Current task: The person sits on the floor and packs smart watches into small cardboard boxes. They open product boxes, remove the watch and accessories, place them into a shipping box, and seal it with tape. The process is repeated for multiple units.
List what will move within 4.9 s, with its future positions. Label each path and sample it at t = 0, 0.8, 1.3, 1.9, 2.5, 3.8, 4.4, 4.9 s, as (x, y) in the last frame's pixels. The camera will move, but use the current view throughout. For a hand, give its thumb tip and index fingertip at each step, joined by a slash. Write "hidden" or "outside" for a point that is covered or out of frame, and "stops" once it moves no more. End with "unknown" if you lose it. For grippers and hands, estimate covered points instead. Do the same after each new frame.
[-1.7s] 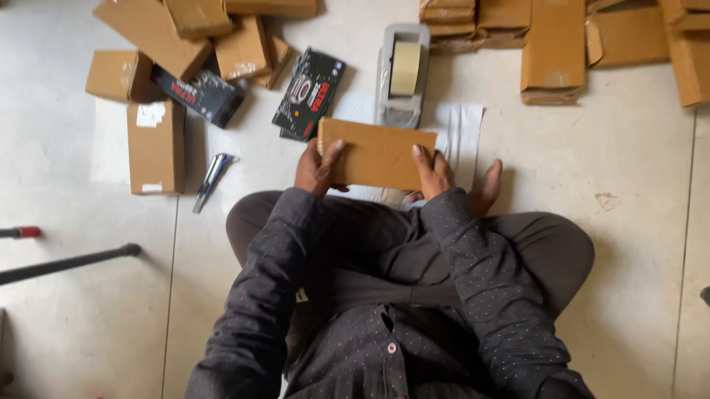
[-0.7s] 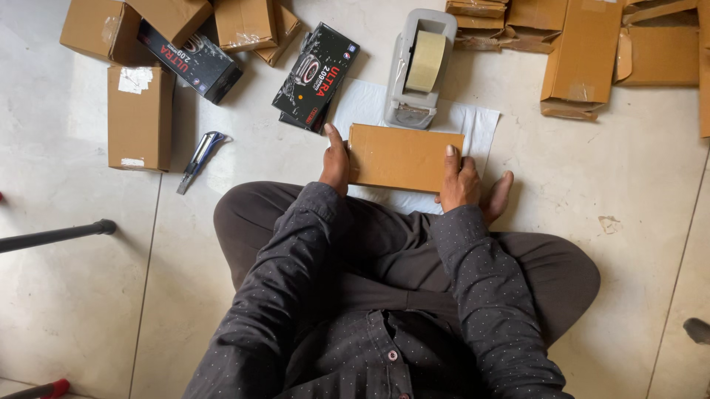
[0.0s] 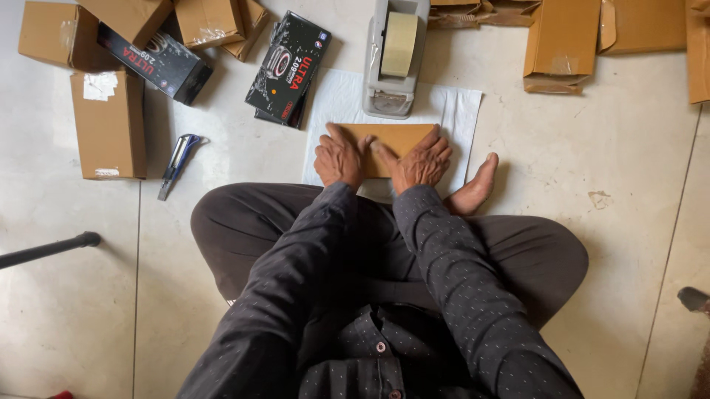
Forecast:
left hand: (373, 138)/(336, 136) (376, 116)/(360, 117) (373, 109)/(352, 118) (380, 120)/(356, 117) (372, 117)/(355, 124) (371, 118)/(354, 125) (358, 126)/(353, 120) (369, 135)/(331, 114)
right hand: (379, 147)/(440, 130) (399, 121)/(414, 113) (398, 122)/(413, 114) (386, 123)/(402, 120) (378, 126)/(382, 122) (383, 125)/(391, 123) (392, 129)/(393, 115) (389, 136)/(416, 115)

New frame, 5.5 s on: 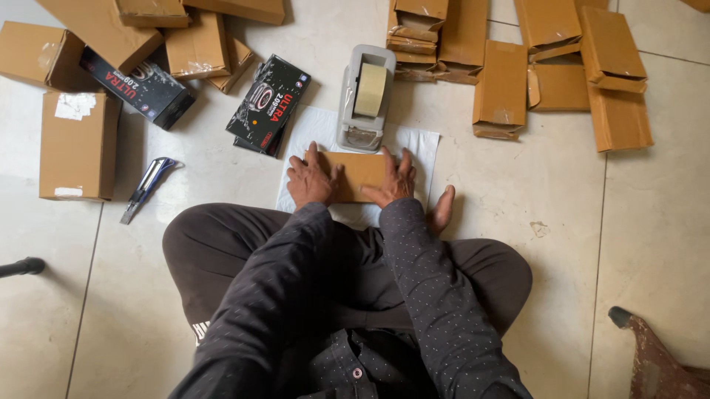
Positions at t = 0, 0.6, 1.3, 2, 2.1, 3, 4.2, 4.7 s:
small brown cardboard box: (355, 177) (362, 177) (362, 168) (355, 166) (356, 164) (357, 160) (352, 158) (351, 165)
left hand: (342, 167)/(311, 141) (339, 191)/(330, 167) (336, 135)/(325, 137) (346, 188)/(304, 155) (333, 181)/(302, 154) (331, 135)/(309, 141) (343, 146)/(306, 143) (330, 131)/(302, 143)
right hand: (362, 189)/(385, 148) (379, 194)/(388, 175) (370, 155)/(404, 147) (375, 156)/(391, 138) (390, 153)/(400, 136) (382, 142)/(400, 144) (356, 153)/(392, 136) (374, 144)/(388, 144)

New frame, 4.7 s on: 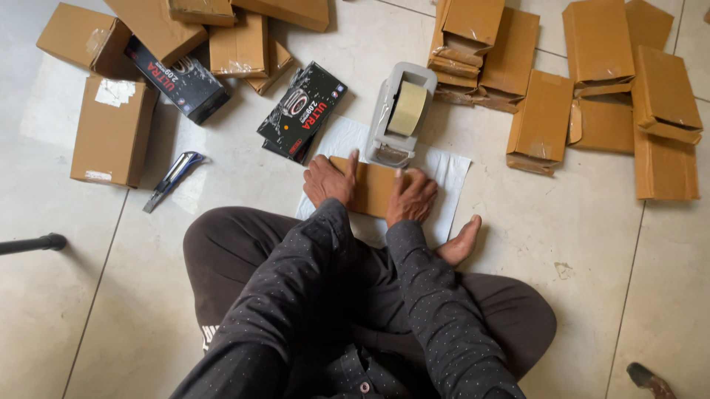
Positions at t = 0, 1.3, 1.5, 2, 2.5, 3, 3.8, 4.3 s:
small brown cardboard box: (372, 188) (378, 205) (377, 213) (376, 194) (373, 201) (380, 200) (374, 193) (372, 190)
left hand: (356, 152)/(325, 161) (340, 168)/(335, 179) (341, 182)/(330, 180) (344, 177)/(320, 150) (360, 168)/(338, 167) (369, 173)/(345, 162) (371, 174)/(342, 153) (359, 163)/(342, 160)
right hand: (398, 170)/(412, 172) (424, 190)/(421, 191) (420, 198)/(423, 190) (418, 193)/(432, 170) (396, 178)/(420, 179) (404, 183)/(423, 184) (380, 182)/(412, 172) (393, 175)/(408, 167)

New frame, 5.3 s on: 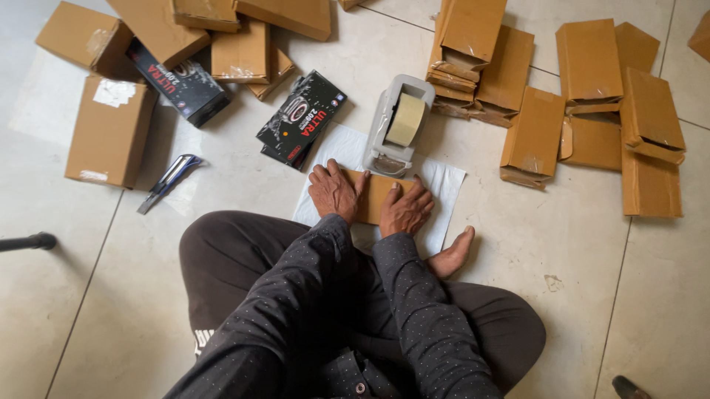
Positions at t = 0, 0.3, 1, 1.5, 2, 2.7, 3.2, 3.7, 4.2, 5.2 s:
small brown cardboard box: (375, 199) (377, 206) (357, 174) (340, 12) outside stops
black ULTRA watch box: (302, 116) (302, 116) (302, 116) (302, 116) (302, 116) (302, 116) (302, 116) (302, 116) (316, 117) (386, 255)
left hand: (367, 174)/(334, 172) (355, 166)/(330, 171) (348, 217)/(342, 197) (330, 44)/(333, 47) (342, 121)/(344, 121) (337, 238)/(334, 236) (343, 231)/(339, 229) (333, 164)/(316, 137) (325, 143)/(295, 112) (375, 266)/(370, 257)
right hand: (396, 187)/(416, 181) (394, 194)/(416, 181) (392, 217)/(384, 210) (361, 218)/(362, 219) (355, 213)/(359, 213) (430, 185)/(428, 183) (377, 215)/(388, 217) (377, 224)/(389, 218) (373, 218)/(388, 215) (401, 237)/(398, 223)

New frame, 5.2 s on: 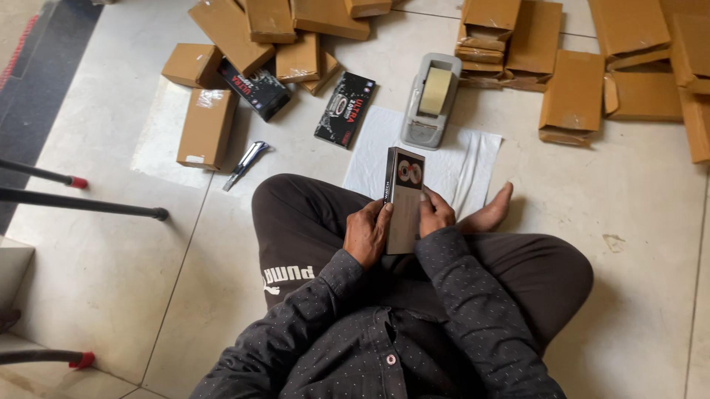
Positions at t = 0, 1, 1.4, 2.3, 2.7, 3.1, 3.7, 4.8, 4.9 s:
black ULTRA watch box: (404, 201) (399, 201) (394, 201) (363, 179) (375, 172) (367, 149) (329, 149) (308, 140) (308, 140)
white plastic tray: hidden hidden hidden (392, 204) (398, 198) (406, 198) (405, 197) (314, 131) (321, 128)
orange watch straps: hidden hidden hidden (402, 211) (406, 208) (410, 205) (416, 200) (402, 164) (402, 164)
left hand: (389, 203)/(389, 202) (406, 206)/(385, 187) (399, 207)/(380, 180) (362, 173)/(372, 177) (379, 158)/(384, 165) (390, 164)/(363, 133) (358, 144)/(328, 134) (294, 117)/(321, 122) (305, 115)/(329, 121)
right hand: (423, 193)/(423, 186) (414, 198)/(397, 187) (409, 200)/(394, 194) (414, 203)/(416, 197) (408, 215)/(400, 208) (414, 214)/(405, 208) (412, 216)/(403, 211) (397, 196)/(394, 187) (400, 191)/(398, 183)

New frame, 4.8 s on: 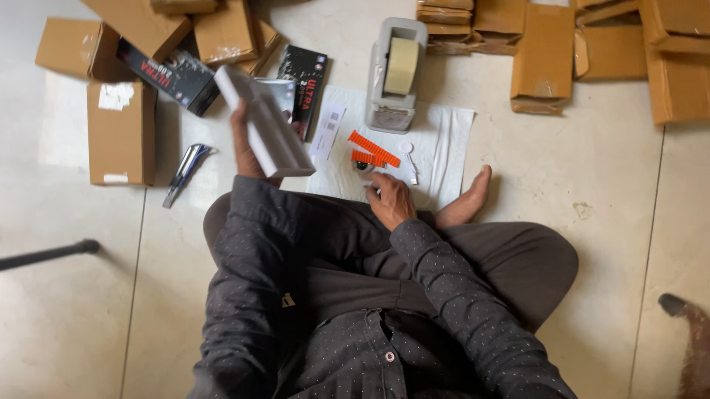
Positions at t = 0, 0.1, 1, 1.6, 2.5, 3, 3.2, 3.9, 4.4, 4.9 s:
white plastic tray: (266, 122) (275, 116) (275, 112) (284, 98) (284, 99) (293, 98) (297, 101) (329, 122) (337, 127) (375, 199)
smart watch body: (363, 166) (359, 169) (363, 177) (376, 166) (386, 149) (414, 150) (420, 144) (406, 127) (417, 136) (402, 140)
left hand: (239, 109)/(272, 105) (254, 105)/(282, 103) (254, 104)/(286, 97) (267, 60)/(294, 67) (267, 57)/(292, 71) (262, 61)/(292, 62) (268, 60)/(300, 65) (311, 80)/(341, 90) (323, 83)/(353, 100) (386, 135)/(417, 167)
right hand: (370, 189)/(366, 178) (372, 180)/(368, 170) (372, 163)/(361, 167) (411, 139)/(377, 154) (433, 121)/(388, 141) (441, 124)/(396, 148) (447, 122)/(409, 145) (413, 129)/(422, 99) (404, 140)/(417, 124) (405, 123)/(408, 104)

